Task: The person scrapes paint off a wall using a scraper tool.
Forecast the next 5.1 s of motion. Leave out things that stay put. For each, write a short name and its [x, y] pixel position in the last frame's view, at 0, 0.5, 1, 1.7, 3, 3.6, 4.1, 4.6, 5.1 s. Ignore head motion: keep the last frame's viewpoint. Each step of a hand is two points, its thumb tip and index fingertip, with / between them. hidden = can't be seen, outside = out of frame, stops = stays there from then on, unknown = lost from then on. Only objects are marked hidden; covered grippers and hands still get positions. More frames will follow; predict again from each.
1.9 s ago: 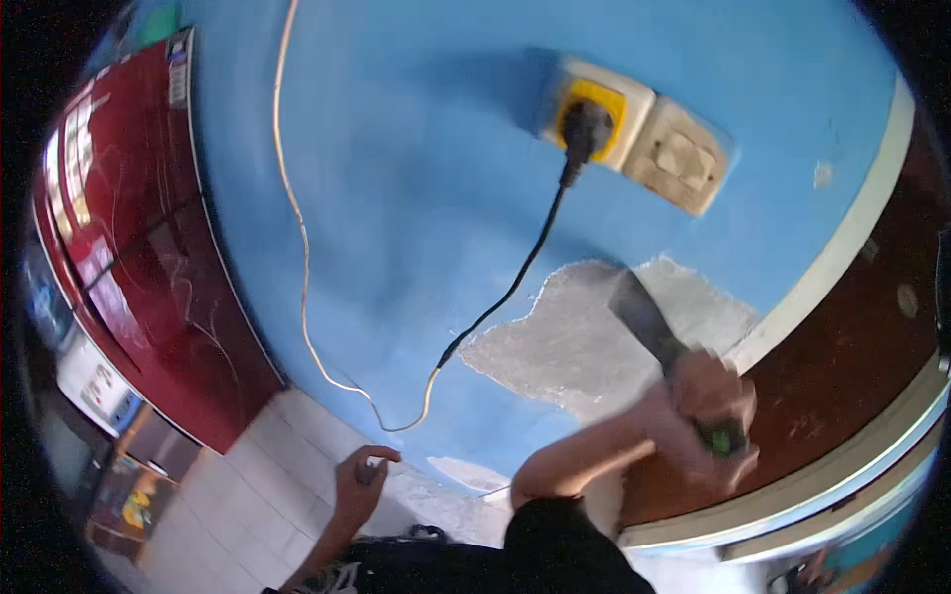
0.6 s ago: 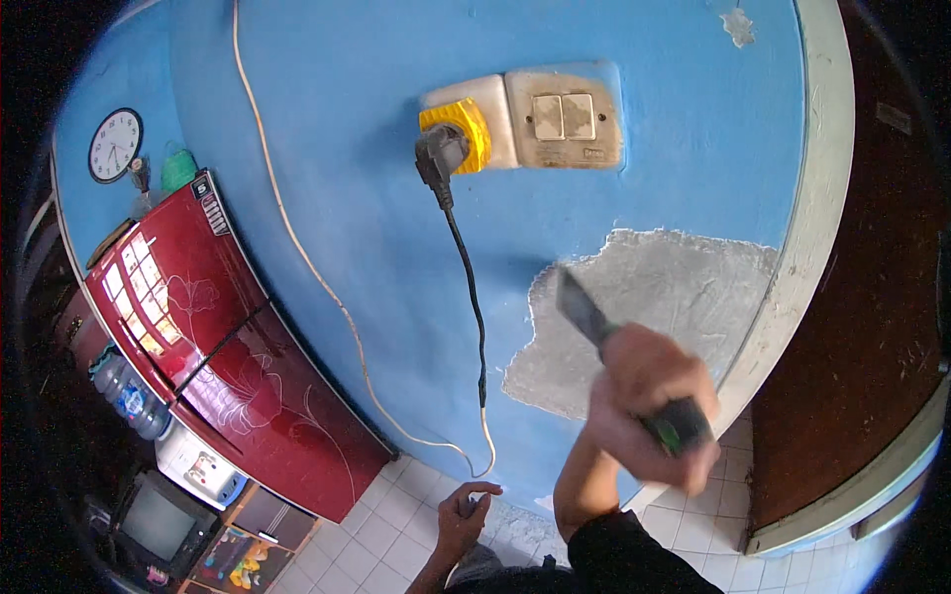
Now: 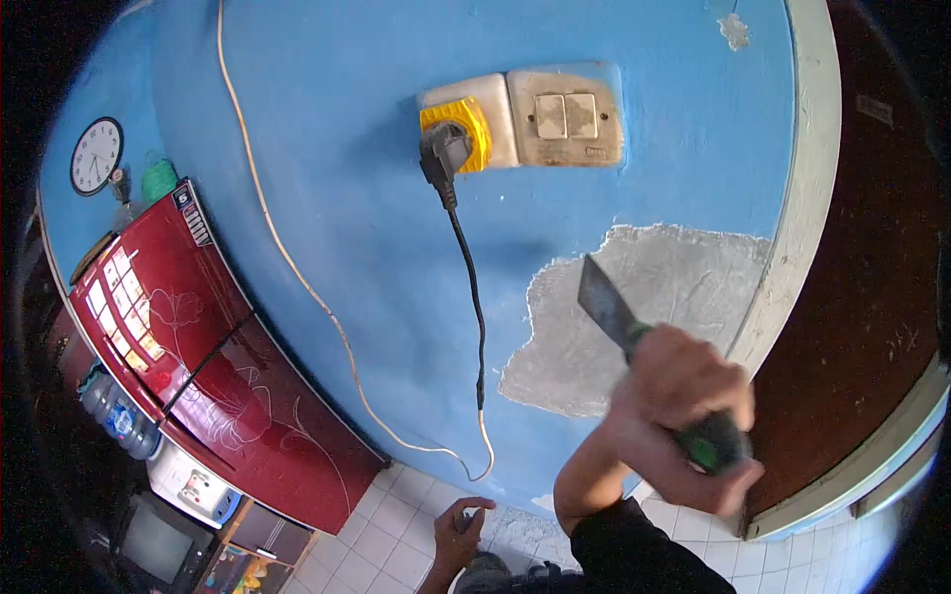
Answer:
scraper with green and black handle: [640, 343] [637, 337] [618, 335] [692, 363] [644, 336] [648, 334] [592, 319] [595, 315] [634, 333]
small metal scraper with hollow handle: [462, 523] [468, 524] [466, 528] [463, 529] [454, 535] stops
left hand: [483, 508]/[489, 502] [489, 511]/[495, 504] [484, 514]/[490, 506] [487, 526]/[484, 517] [470, 522]/[476, 516] stops
right hand: [771, 490]/[695, 423] [762, 472]/[683, 415] [733, 477]/[667, 414] [773, 471]/[711, 418] [773, 473]/[707, 418] [788, 468]/[717, 407] [756, 427]/[676, 389] [737, 392]/[679, 378] [773, 469]/[706, 407]

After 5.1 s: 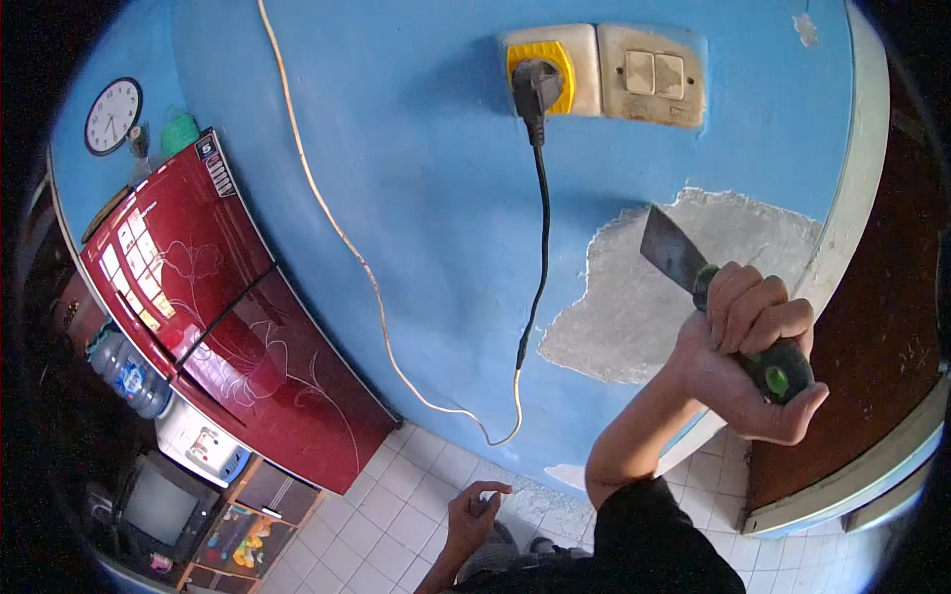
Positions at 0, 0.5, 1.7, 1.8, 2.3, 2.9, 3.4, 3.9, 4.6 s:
scraper with green and black handle: [709, 288] [688, 276] [751, 322] [688, 282] [683, 280] [738, 260] [694, 254] [598, 276] [718, 266]
small metal scraper with hollow handle: [478, 506] [472, 511] [483, 513] [477, 513] [484, 517] [504, 506] [492, 507] [488, 512] [500, 503]
left hand: [496, 493]/[503, 487] [495, 502]/[499, 495] [502, 505]/[507, 499] [499, 504]/[504, 499] [500, 506]/[508, 498] [519, 498]/[526, 490] [507, 499]/[511, 489] [503, 504]/[507, 494] [514, 492]/[517, 484]
right hand: [830, 432]/[772, 367] [804, 376]/[735, 347] [834, 453]/[775, 386] [823, 399]/[748, 344] [821, 405]/[743, 345] [914, 337]/[819, 300] [861, 306]/[775, 292] [692, 256]/[661, 277] [845, 334]/[761, 319]

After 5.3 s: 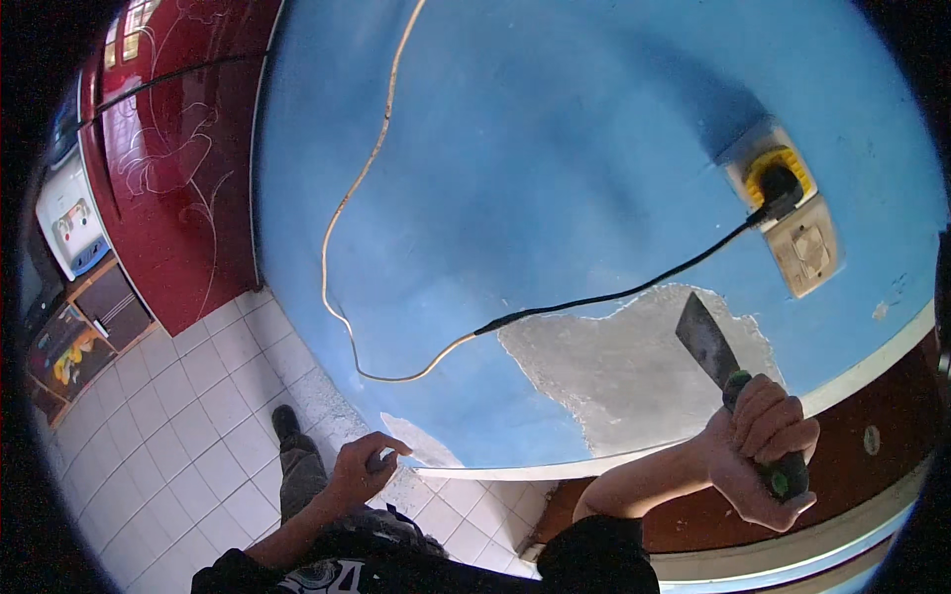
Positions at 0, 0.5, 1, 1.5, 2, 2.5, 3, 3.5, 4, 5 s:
scraper with green and black handle: [739, 391] [728, 380] [748, 402] [686, 378] [467, 471] [436, 511] [476, 483] [555, 398] [542, 395] [567, 375]
small metal scraper with hollow handle: [376, 462] [377, 456] [378, 453] [370, 461] [371, 457] [385, 485] [425, 480] [548, 397] [539, 400] [559, 378]
left hand: [394, 456]/[403, 447] [396, 450]/[404, 440] [400, 448]/[407, 438] [390, 456]/[398, 449] [386, 457]/[396, 446] [399, 494]/[406, 485] [447, 478]/[465, 459] [572, 407]/[589, 351] [555, 403]/[574, 354] [576, 387]/[597, 327]
right hand: [787, 477]/[754, 424] [800, 495]/[756, 440] [792, 499]/[755, 452] [741, 480]/[704, 418] [447, 469]/[465, 476] [452, 501]/[446, 507] [467, 507]/[476, 486] [556, 419]/[558, 390] [547, 420]/[527, 392] [539, 402]/[544, 380]

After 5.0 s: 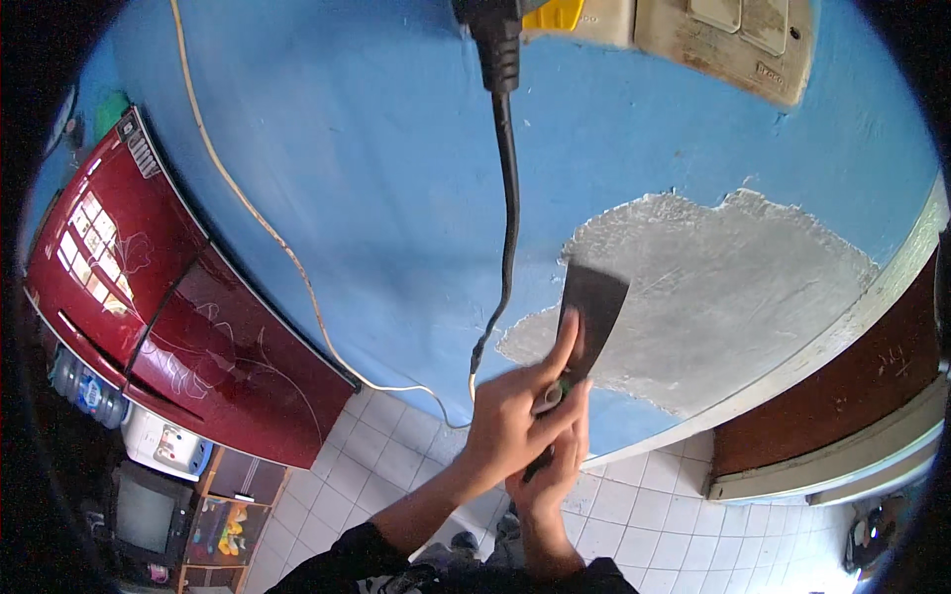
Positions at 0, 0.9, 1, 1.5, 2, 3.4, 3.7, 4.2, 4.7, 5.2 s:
scraper with green and black handle: [565, 383] [547, 411] [549, 406] [550, 387] [552, 378] [542, 413] [550, 417] [543, 399] [544, 396] [545, 416]
small metal scraper with hollow handle: [548, 396] [533, 418] [539, 420] [532, 404] [531, 397] [525, 424] [532, 428] [527, 416] [527, 405] [527, 428]
left hand: [583, 391]/[566, 315] [570, 413]/[560, 350] [570, 411]/[563, 355] [571, 394]/[558, 332] [574, 381]/[558, 317] [562, 406]/[552, 355] [564, 410]/[553, 360] [565, 406]/[555, 357] [564, 394]/[548, 344] [560, 400]/[550, 357]
right hand: [545, 428]/[550, 395] [558, 438]/[545, 407] [564, 435]/[544, 408] [556, 428]/[552, 385] [556, 414]/[553, 374] [547, 433]/[540, 406] [550, 436]/[549, 401] stops

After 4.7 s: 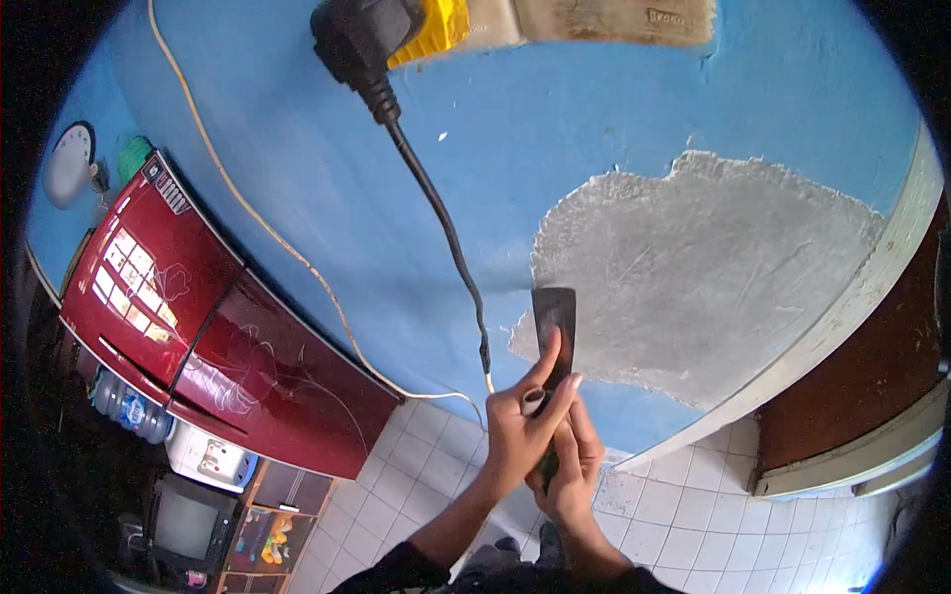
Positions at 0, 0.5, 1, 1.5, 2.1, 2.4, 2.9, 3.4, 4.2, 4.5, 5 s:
scraper with green and black handle: [551, 391] [553, 411] [535, 334] [538, 401] [529, 437] [550, 477] [565, 388] [552, 382] [608, 390] [530, 368] [702, 384]
small metal scraper with hollow handle: [532, 399] [534, 422] [509, 359] [517, 415] [502, 437] [521, 507] [442, 489] [434, 485] [435, 479] stops
left hand: [569, 388]/[550, 339] [567, 394]/[554, 352] [556, 343]/[536, 295] [557, 387]/[545, 346] [535, 427]/[525, 390] [552, 434]/[568, 455] [475, 441]/[492, 441] [444, 429]/[456, 426] stops
right hand: [562, 426]/[556, 396] [556, 426]/[558, 391] [547, 388]/[543, 351] [541, 426]/[546, 388] [534, 490]/[548, 447] [557, 528]/[566, 510] [704, 536]/[618, 457] outside/[583, 506] [663, 525]/[612, 447] [610, 545]/[579, 470] [806, 548]/[756, 499]

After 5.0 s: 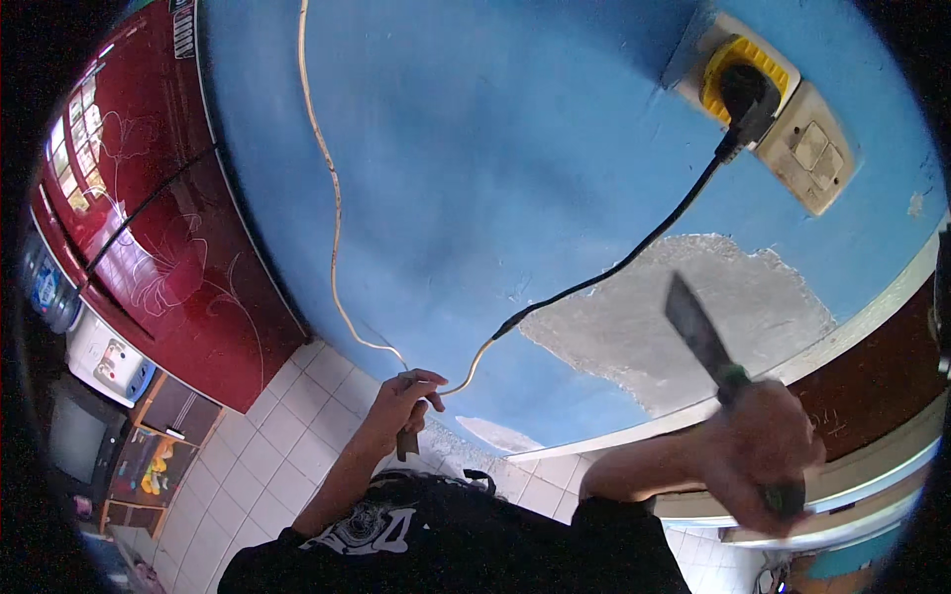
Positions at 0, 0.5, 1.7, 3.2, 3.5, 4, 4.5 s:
scraper with green and black handle: [733, 385] [720, 341] hidden [696, 368] [681, 348] [680, 365] [673, 361]
small metal scraper with hollow handle: [407, 437] [388, 436] [352, 442] [312, 437] [317, 444] [296, 462] [306, 468]
left hand: [432, 386]/[442, 386] [406, 387]/[416, 382] [366, 383]/[375, 381] [336, 387]/[342, 387] [338, 398]/[345, 397] [312, 415]/[316, 410] [321, 421]/[326, 415]
right hand: [787, 488]/[766, 452] [787, 516]/[741, 444] unknown

